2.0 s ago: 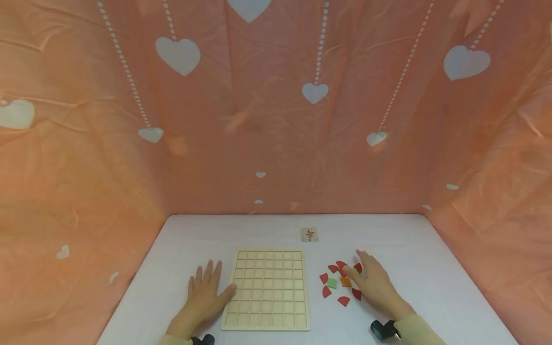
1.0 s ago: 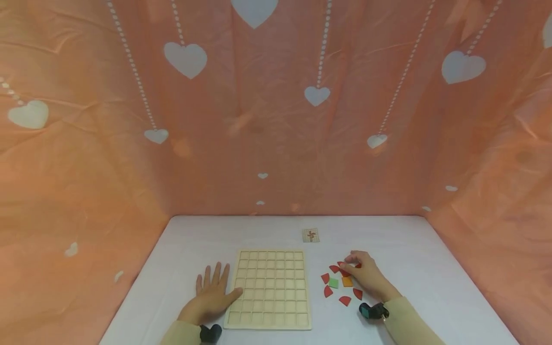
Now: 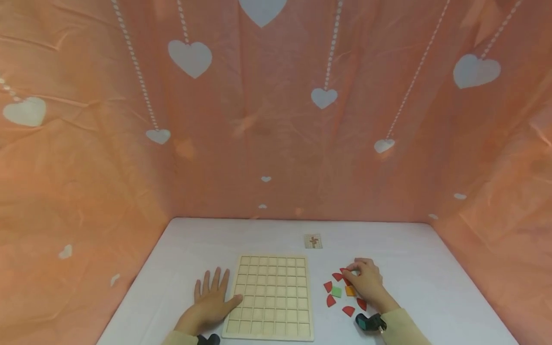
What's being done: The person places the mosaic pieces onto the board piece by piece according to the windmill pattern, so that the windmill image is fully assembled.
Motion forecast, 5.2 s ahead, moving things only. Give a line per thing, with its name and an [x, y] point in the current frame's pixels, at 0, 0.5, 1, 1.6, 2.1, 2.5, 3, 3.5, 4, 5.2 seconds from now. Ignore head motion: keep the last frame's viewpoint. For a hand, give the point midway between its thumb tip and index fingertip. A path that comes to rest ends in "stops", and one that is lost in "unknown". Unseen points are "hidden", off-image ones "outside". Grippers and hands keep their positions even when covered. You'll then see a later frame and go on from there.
red quarter-circle mosaic piece: [345, 270] [346, 269] [352, 264] [314, 263] [277, 267] [272, 269] stops
right hand: [342, 274] [342, 272] [346, 267] [311, 263] [275, 265] [268, 267] [265, 271] [268, 270] [309, 263] [333, 275]

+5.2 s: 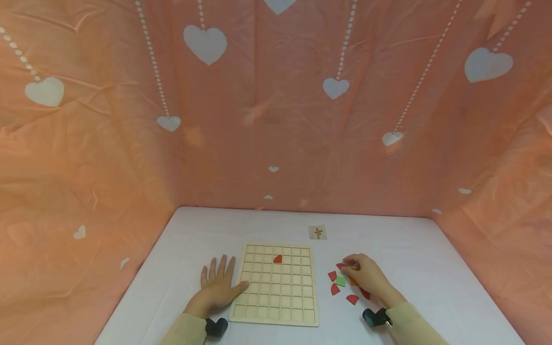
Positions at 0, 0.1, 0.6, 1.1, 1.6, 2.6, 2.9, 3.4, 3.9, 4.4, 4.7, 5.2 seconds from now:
red quarter-circle mosaic piece: [342, 266] [342, 266] [341, 266] [341, 265] [340, 266] [303, 261] [281, 263] [278, 266] stops
right hand: [338, 266] [338, 267] [338, 268] [337, 268] [334, 266] [298, 264] [276, 265] [272, 266] [271, 266] [274, 265] [282, 259] [324, 255]

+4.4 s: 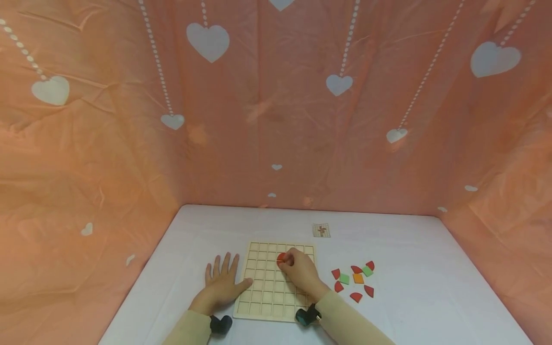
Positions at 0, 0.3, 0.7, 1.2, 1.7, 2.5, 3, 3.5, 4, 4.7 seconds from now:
red quarter-circle mosaic piece: [370, 265] [370, 265] [370, 265] [370, 265] [370, 265] [371, 264] [370, 263] [371, 259] [369, 260] [360, 256]
right hand: [278, 263] [285, 257] [328, 253] [348, 260] [359, 260] [368, 265] [366, 265] [364, 263] [362, 262] [355, 257]

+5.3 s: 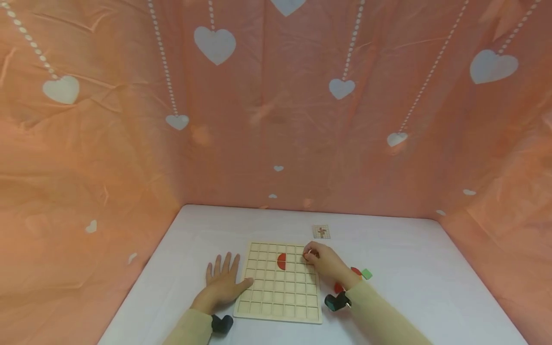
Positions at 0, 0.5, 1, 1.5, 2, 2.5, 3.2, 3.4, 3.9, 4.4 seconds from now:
red quarter-circle mosaic piece: [307, 255] [291, 262] [289, 264] stops
right hand: [301, 256] [286, 264] [284, 266] [287, 264] [287, 268] [286, 268] [321, 258] [334, 260] [348, 267] [350, 269]

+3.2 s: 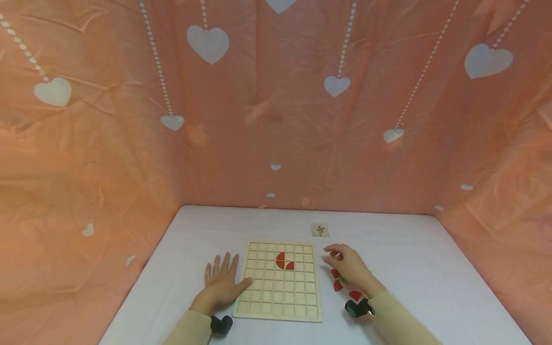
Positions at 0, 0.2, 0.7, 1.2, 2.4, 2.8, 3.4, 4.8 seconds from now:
red quarter-circle mosaic piece: [355, 268] [355, 268] [355, 268] [355, 268] [350, 267] [342, 256] [303, 261] [299, 264]
right hand: [320, 255] [333, 257] [347, 264] [349, 266] [345, 266] [337, 256] [300, 259] [296, 266]

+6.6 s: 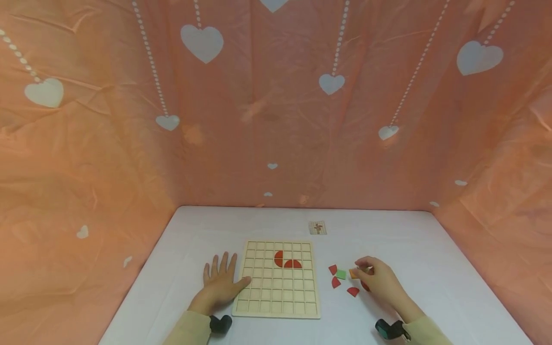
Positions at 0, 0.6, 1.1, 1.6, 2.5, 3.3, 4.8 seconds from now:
red quarter-circle mosaic piece: [365, 286] [365, 285] [365, 283] [365, 283] [337, 265] [275, 267] [267, 271]
right hand: [351, 269] [361, 282] [361, 286] [360, 285] [331, 267] [271, 268] [262, 271]

